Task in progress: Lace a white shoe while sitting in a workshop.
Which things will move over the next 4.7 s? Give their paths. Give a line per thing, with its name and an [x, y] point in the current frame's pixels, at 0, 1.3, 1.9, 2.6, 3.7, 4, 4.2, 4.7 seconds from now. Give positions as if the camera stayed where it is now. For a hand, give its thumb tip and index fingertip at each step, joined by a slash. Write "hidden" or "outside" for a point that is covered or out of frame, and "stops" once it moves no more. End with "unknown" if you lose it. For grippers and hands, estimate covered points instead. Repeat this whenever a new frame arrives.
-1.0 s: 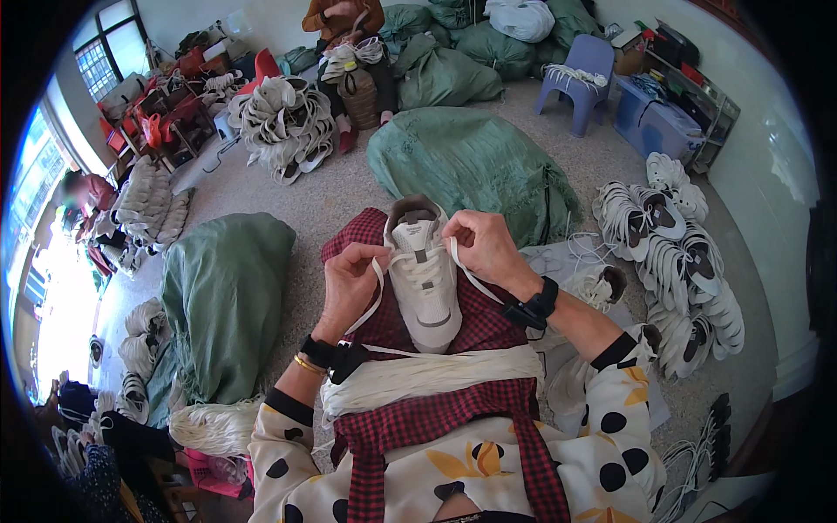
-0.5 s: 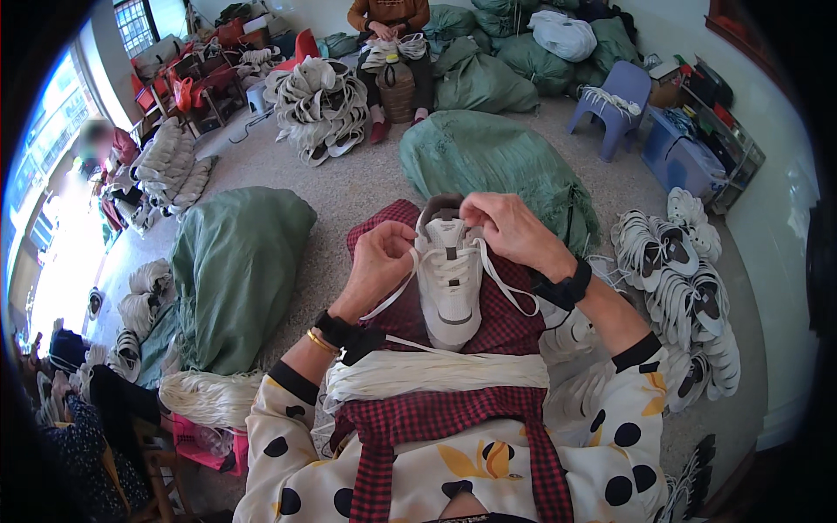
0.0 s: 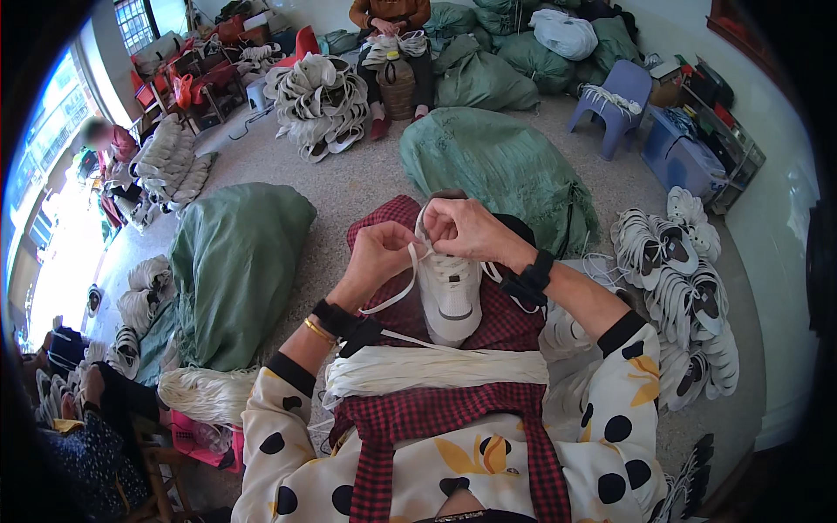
white shoelace: [442, 261] [459, 255] [448, 254] [446, 247] stops
left hand: [423, 247]/[414, 241] [444, 234]/[446, 230] [443, 233]/[442, 229] [305, 238]/[302, 238] [384, 242]/[383, 230] [377, 241]/[380, 222] [360, 238]/[365, 223] [319, 244]/[324, 234]
right hand: [442, 238]/[434, 227] [473, 236]/[462, 224] [470, 243]/[465, 231] [506, 191]/[500, 184] [486, 236]/[487, 223] [466, 238]/[467, 225] [487, 227]/[489, 220] [526, 205]/[523, 200]

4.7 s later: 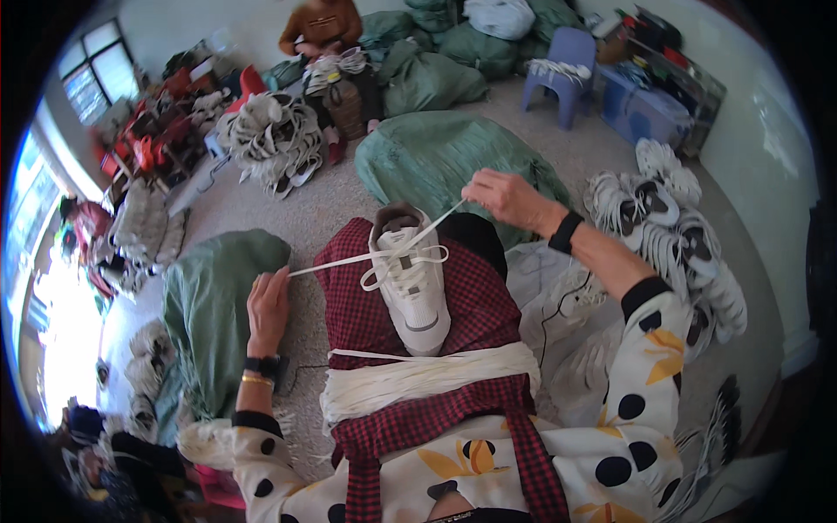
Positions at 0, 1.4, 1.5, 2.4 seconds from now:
left hand: [288, 281]/[291, 271] [405, 241]/[414, 234] [407, 242]/[416, 234] [369, 228]/[374, 224]
right hand: [478, 199]/[473, 195] [435, 241]/[435, 234] [433, 238]/[434, 230] [430, 247]/[429, 232]

